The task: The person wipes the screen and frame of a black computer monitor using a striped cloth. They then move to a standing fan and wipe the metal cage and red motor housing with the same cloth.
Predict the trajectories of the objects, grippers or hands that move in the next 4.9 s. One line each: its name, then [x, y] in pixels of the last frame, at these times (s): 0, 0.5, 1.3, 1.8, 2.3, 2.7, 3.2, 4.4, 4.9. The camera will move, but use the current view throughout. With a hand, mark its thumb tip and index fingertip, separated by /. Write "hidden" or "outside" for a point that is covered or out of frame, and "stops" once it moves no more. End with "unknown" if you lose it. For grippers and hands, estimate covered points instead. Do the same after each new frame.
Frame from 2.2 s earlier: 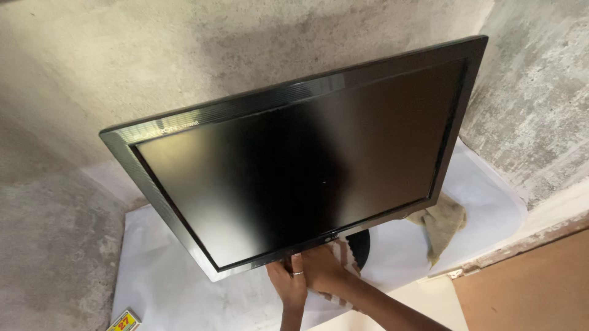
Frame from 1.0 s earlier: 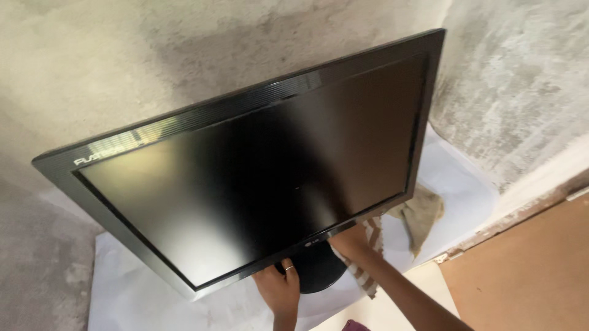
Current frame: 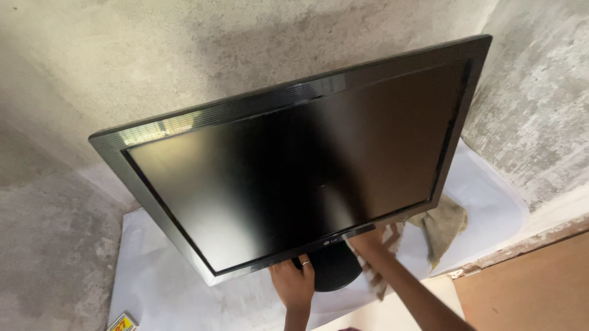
brown and white striped cloth: [383, 252] [380, 253] [382, 248] [346, 262] [329, 252] [347, 256] [330, 261] [382, 250] [343, 256]
left hand: [302, 253]/[290, 247] [301, 254]/[291, 250] [294, 250]/[286, 249] [285, 249]/[283, 248] [280, 248]/[275, 236] [297, 250]/[290, 245] [280, 251]/[268, 243] [289, 253]/[280, 249] [285, 252]/[278, 246]
right hand: [341, 214]/[349, 210] [345, 213]/[348, 205] [344, 228]/[348, 220] [315, 286]/[310, 263] [283, 257]/[290, 258] [313, 288]/[303, 262] [304, 290]/[293, 266] [335, 237]/[344, 236] [301, 267]/[300, 249]

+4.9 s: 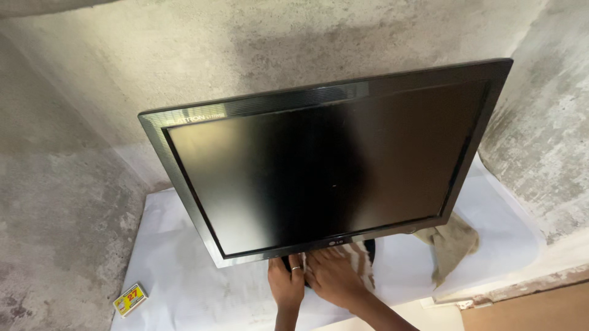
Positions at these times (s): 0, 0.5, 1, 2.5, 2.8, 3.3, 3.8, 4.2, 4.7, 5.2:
brown and white striped cloth: [350, 264] [371, 261] [355, 264] [361, 257] [381, 255] [350, 255] [320, 255] [336, 253] [379, 253] [347, 255]
left hand: [292, 253]/[286, 247] [295, 251]/[285, 245] [294, 247]/[281, 243] [298, 251]/[283, 243] [297, 253]/[279, 244] [296, 251]/[277, 242] [291, 247]/[269, 239] [289, 248]/[275, 243] [291, 248]/[278, 241] [295, 248]/[282, 243]
right hand: [307, 270]/[308, 253] [343, 271]/[340, 252] [325, 275]/[327, 260] [336, 272]/[337, 252] [342, 237]/[348, 237] [321, 268]/[317, 252] [278, 250]/[291, 256] [294, 264]/[297, 253] [345, 228]/[348, 222] [321, 266]/[315, 248]

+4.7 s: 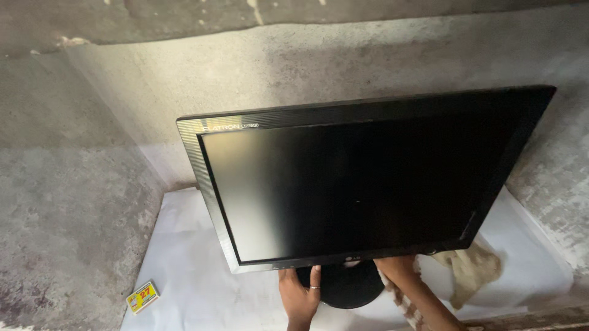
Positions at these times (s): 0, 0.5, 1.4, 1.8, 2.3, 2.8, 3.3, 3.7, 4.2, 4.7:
brown and white striped cloth: [403, 281] [374, 280] [394, 282] [382, 277] [344, 291] [356, 279] [417, 294] [374, 286] [376, 286] [383, 284]
left hand: [317, 264]/[303, 255] [321, 265]/[306, 257] [319, 264]/[306, 263] [322, 263]/[307, 256] [315, 263]/[297, 253] [315, 266]/[296, 252] [323, 268]/[305, 259] [317, 277]/[307, 260] [311, 276]/[304, 264] [311, 269]/[303, 260]
right hand: [368, 250]/[372, 244] [345, 288]/[340, 267] [372, 252]/[377, 241] [367, 269]/[364, 263] [306, 265]/[313, 261] [309, 271]/[325, 270] [374, 266]/[381, 275] [338, 292]/[340, 270] [347, 305]/[346, 273] [350, 285]/[354, 264]

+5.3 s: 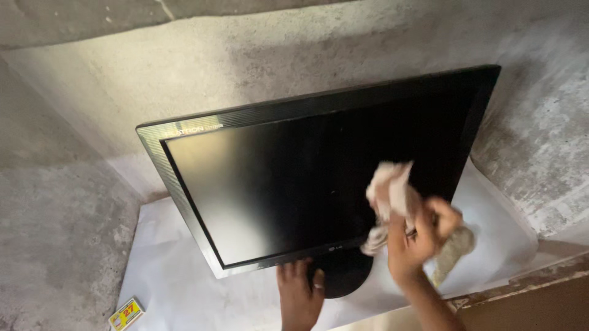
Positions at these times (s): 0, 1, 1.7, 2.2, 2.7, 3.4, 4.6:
brown and white striped cloth: [390, 200] [307, 85] [367, 73] [410, 85] [297, 113] [282, 99] [272, 123]
left hand: [318, 274]/[307, 262] [189, 52]/[183, 49] [174, 58]/[175, 47] [171, 63]/[164, 57] [173, 45]/[161, 41] [197, 47]/[157, 38] [214, 66]/[179, 51]
right hand: [397, 205]/[406, 199] [205, 44]/[203, 16] [272, 7]/[279, 13] [359, 23]/[362, 6] [240, 29]/[279, 24] outside/[292, 4] [240, 31]/[257, 36]

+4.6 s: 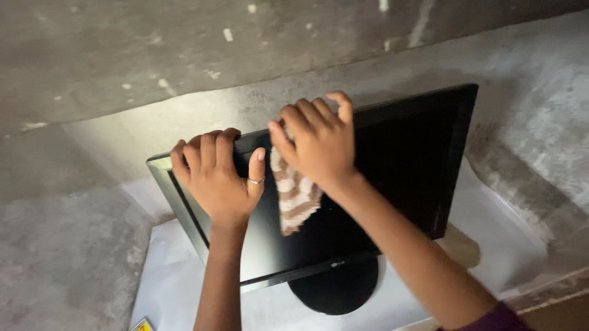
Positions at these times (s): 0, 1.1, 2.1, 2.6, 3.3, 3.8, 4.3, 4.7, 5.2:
brown and white striped cloth: [298, 182] [433, 184] [431, 164] [425, 217] [429, 240] [382, 172] [383, 200] [449, 175] [360, 220]
left hand: [261, 144]/[234, 133] [444, 131]/[409, 113] [458, 107]/[420, 103] [455, 107]/[418, 105] [449, 132]/[426, 104] [337, 137]/[297, 151] [341, 144]/[296, 154] [346, 144]/[296, 151] [350, 147]/[298, 149]
right hand: [276, 118]/[288, 121] [482, 122]/[487, 109] [476, 107]/[465, 108] [469, 163]/[460, 163] [462, 198]/[470, 190] [336, 179]/[369, 140] [343, 200]/[357, 162] [424, 156]/[460, 121] [337, 226]/[332, 197]

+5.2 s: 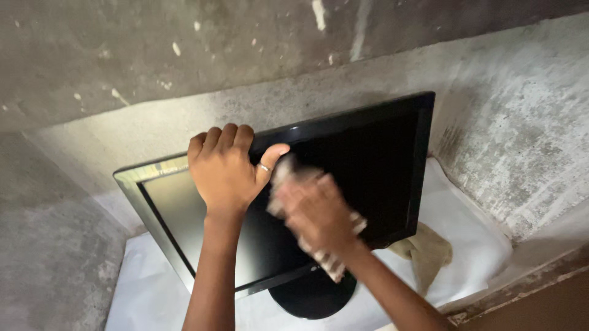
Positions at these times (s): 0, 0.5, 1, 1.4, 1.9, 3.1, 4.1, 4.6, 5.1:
brown and white striped cloth: [311, 213] [309, 239] [336, 237] [366, 232] [383, 213] [265, 216] [267, 282] [259, 290] [280, 279]
left hand: [289, 143]/[246, 146] [290, 142]/[247, 146] [286, 147]/[247, 150] [288, 148]/[247, 156] [288, 143]/[249, 154] [175, 149]/[183, 149] [190, 280]/[218, 289] [189, 293]/[210, 280] [191, 289]/[205, 290]
right hand: [291, 220]/[285, 192] [284, 243]/[274, 220] [312, 235]/[315, 207] [350, 222]/[373, 195] [369, 199]/[389, 175] [227, 215]/[229, 178] [241, 289]/[231, 264] [235, 301]/[224, 277] [255, 294]/[246, 268]

